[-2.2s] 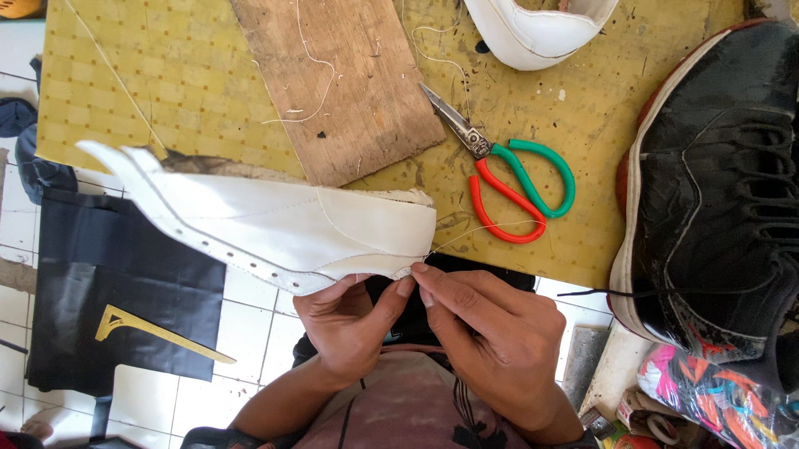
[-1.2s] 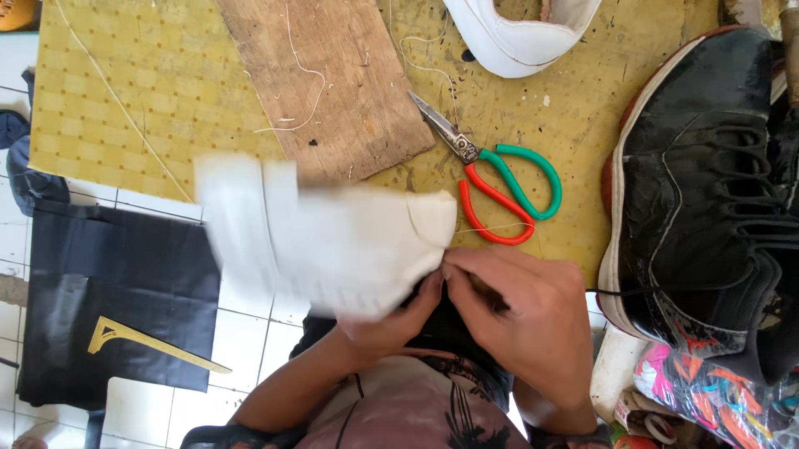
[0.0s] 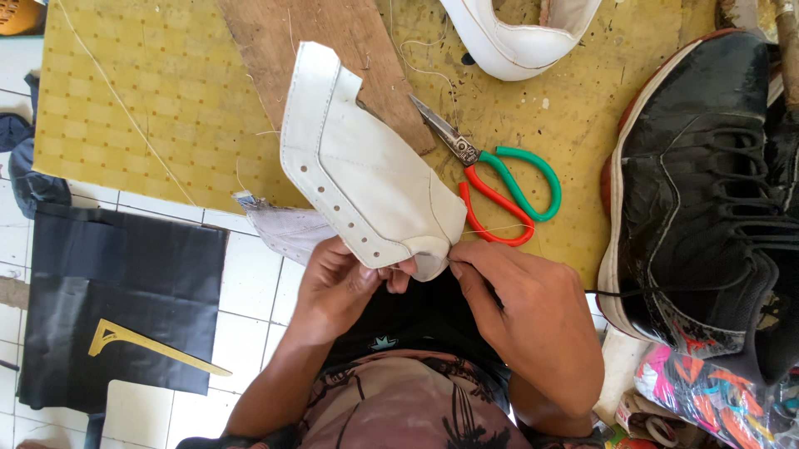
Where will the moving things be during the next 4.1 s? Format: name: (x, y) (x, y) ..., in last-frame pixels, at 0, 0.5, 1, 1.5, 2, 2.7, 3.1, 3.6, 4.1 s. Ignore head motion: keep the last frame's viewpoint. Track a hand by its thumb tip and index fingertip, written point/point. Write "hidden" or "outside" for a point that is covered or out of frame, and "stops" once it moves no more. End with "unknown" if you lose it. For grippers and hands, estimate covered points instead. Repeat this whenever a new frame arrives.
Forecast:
white leather shoe upper: (368, 175) (369, 168) (331, 207) (335, 191) (330, 191) (325, 200) (323, 199) (320, 234) (312, 250)
stitching awl: hidden hidden hidden (464, 252) (488, 300) hidden hidden hidden hidden
white sewing thread: (487, 229) (481, 230) (491, 228) (488, 230) (486, 232) (524, 223) (511, 211) stops
left hand: (385, 269)/(394, 278) (418, 262)/(421, 258) (433, 277)/(395, 293) (429, 271)/(389, 280) (425, 269)/(382, 279) (418, 275)/(374, 292) (382, 267)/(352, 277) (315, 272)/(343, 217) (385, 284)/(384, 264)
right hand: (461, 272)/(454, 267) (455, 267)/(451, 264) (453, 265)/(440, 256) (471, 267)/(465, 273) (456, 301)/(448, 271) (588, 242)/(609, 204) (422, 263)/(427, 236) (406, 258)/(417, 232) (410, 263)/(407, 262)

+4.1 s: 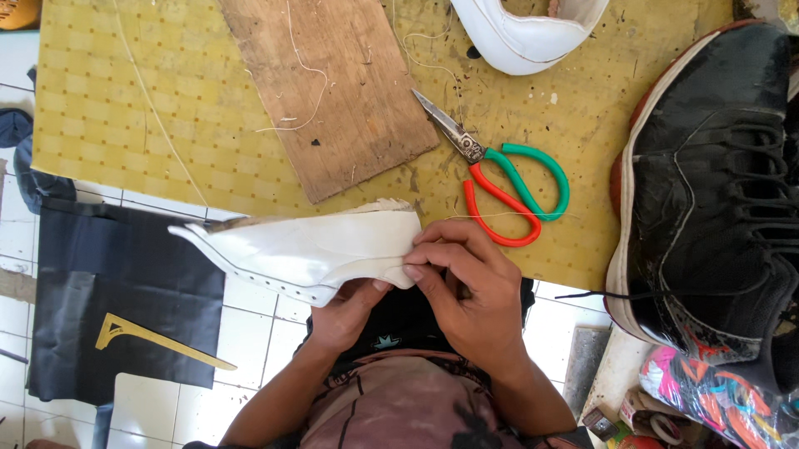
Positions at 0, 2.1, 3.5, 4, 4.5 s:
white leather shoe upper: (312, 252) (303, 290) (297, 275) (296, 279) (308, 305)
white sewing thread: (481, 216) (435, 243) (446, 242) (446, 242) (459, 236)
left hand: (387, 285)/(386, 265) (403, 307)/(391, 292) (392, 293)/(347, 262) (363, 296)/(392, 286) (423, 301)/(407, 286)
right hand: (412, 267)/(409, 265) (457, 271)/(463, 222) (420, 297)/(401, 280) (425, 301)/(405, 283) (441, 299)/(423, 289)

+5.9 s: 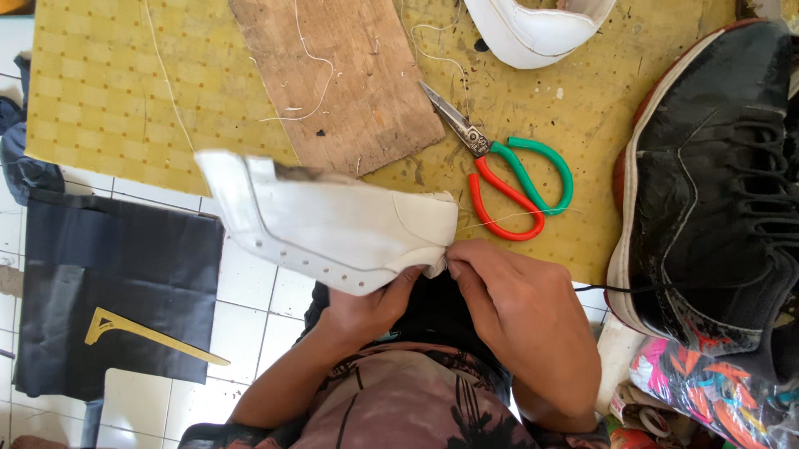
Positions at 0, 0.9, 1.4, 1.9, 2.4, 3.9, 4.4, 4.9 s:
white leather shoe upper: (335, 231) (320, 202) (319, 228) (317, 227) (316, 218) (314, 229) (315, 257) (302, 259)
stitching awl: hidden hidden hidden hidden hidden (479, 294) (520, 295) (455, 275)
white sewing thread: (484, 223) (464, 232) (478, 228) (475, 226) (468, 229) (475, 230) (439, 257) hidden
left hand: (415, 269)/(417, 259) (413, 262)/(378, 287) (428, 274)/(400, 297) (424, 278)/(406, 269) (421, 273)/(395, 254) (410, 269)/(394, 260) (404, 290)/(401, 247) (350, 279)/(356, 226)
right hand: (458, 272)/(450, 266) (466, 270)/(459, 248) (440, 263)/(436, 257) (467, 283)/(460, 285) (458, 305)/(436, 279) (444, 258)/(457, 244) (500, 273)/(492, 240) (399, 268)/(402, 247)

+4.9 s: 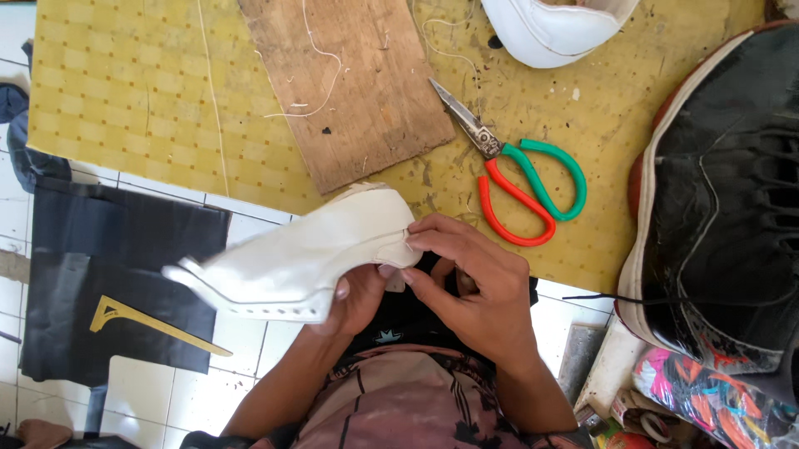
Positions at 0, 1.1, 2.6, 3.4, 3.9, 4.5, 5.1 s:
white leather shoe upper: (306, 259) (314, 271) (330, 270) (311, 266) (317, 274) stops
stitching awl: (463, 282) hidden (457, 290) (458, 305) hidden hidden hidden
white sewing thread: hidden (455, 215) (455, 215) (444, 222) (431, 236) stops
left hand: (355, 280)/(361, 226) (383, 302)/(380, 269) (384, 293)/(400, 273) (406, 300)/(388, 265) (412, 303)/(387, 281) (403, 304)/(372, 271) (411, 307)/(385, 279)
right hand: (406, 273)/(409, 252) (415, 287)/(406, 266) (426, 269)/(426, 279) (426, 288)/(428, 282) (434, 305)/(418, 287) (432, 299)/(414, 281) (436, 299)/(416, 282)

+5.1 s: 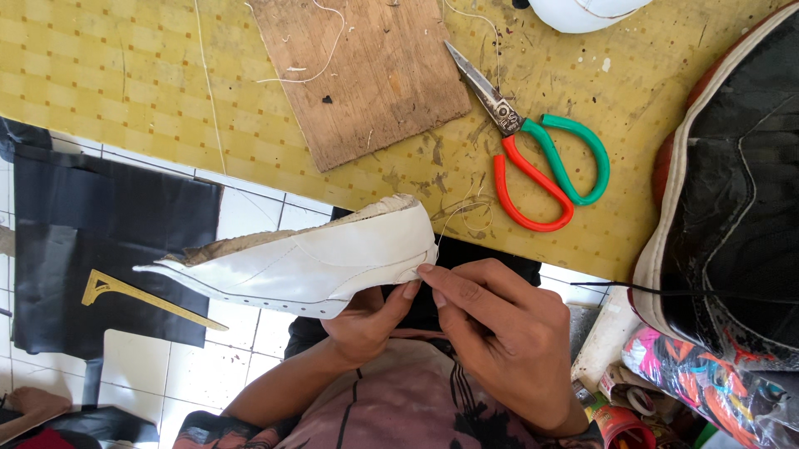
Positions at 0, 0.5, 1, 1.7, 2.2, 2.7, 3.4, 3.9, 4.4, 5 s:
white leather shoe upper: (315, 262) (315, 259) (316, 266) (314, 285) (326, 289) (323, 275) (325, 265) (323, 255) stops
white sewing thread: (446, 224) (445, 225) (447, 221) (464, 212) (464, 212) (464, 212) (464, 212) (464, 212) (464, 212) (450, 220)
left hand: (414, 293)/(388, 264) (416, 291)/(394, 262) (415, 294)/(395, 270) (435, 291)/(427, 273) (431, 286)/(430, 271) (365, 258)/(371, 252) (409, 284)/(397, 256) (401, 285)/(385, 243) (402, 277)/(395, 249) (402, 284)/(383, 243)
right hand: (448, 292)/(427, 274) (450, 292)/(424, 272) (457, 295)/(427, 273) (451, 286)/(432, 276) (453, 283)/(442, 279) (444, 294)/(446, 284) (446, 292)/(452, 287) (459, 299)/(440, 276) (450, 293)/(439, 302) (438, 326)/(427, 301)

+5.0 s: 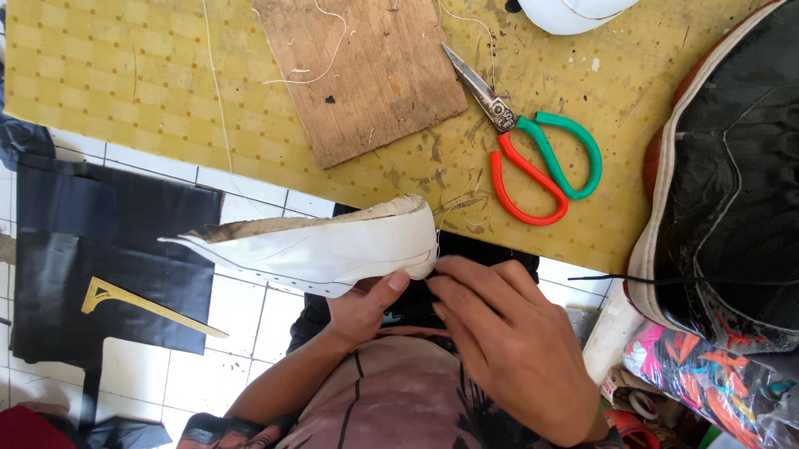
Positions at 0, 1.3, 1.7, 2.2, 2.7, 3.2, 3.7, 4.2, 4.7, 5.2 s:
white leather shoe upper: (322, 247) (352, 232) (338, 235) (342, 237) (341, 242) (334, 243) (329, 249) (321, 246) stops
white sewing thread: (449, 210) (462, 192) (462, 192) (462, 192) (456, 195) (456, 195) (458, 197) (455, 216) (443, 236) (444, 238)
left hand: (403, 278)/(384, 239) (381, 269)/(381, 225) (354, 262)/(367, 222) (391, 284)/(382, 242) (398, 290)/(401, 267) (394, 292)/(391, 271) (394, 297)/(388, 261) (413, 299)/(382, 275) (414, 300)/(385, 282) (418, 294)/(398, 281)
right hand: (439, 311)/(428, 286) (412, 278)/(423, 239) (420, 275)/(425, 246) (447, 264)/(441, 271) (453, 272)/(443, 278) (454, 270)/(439, 275) (452, 268)/(439, 273) (474, 307)/(452, 269) (447, 306)/(429, 282) (449, 303)/(431, 279)

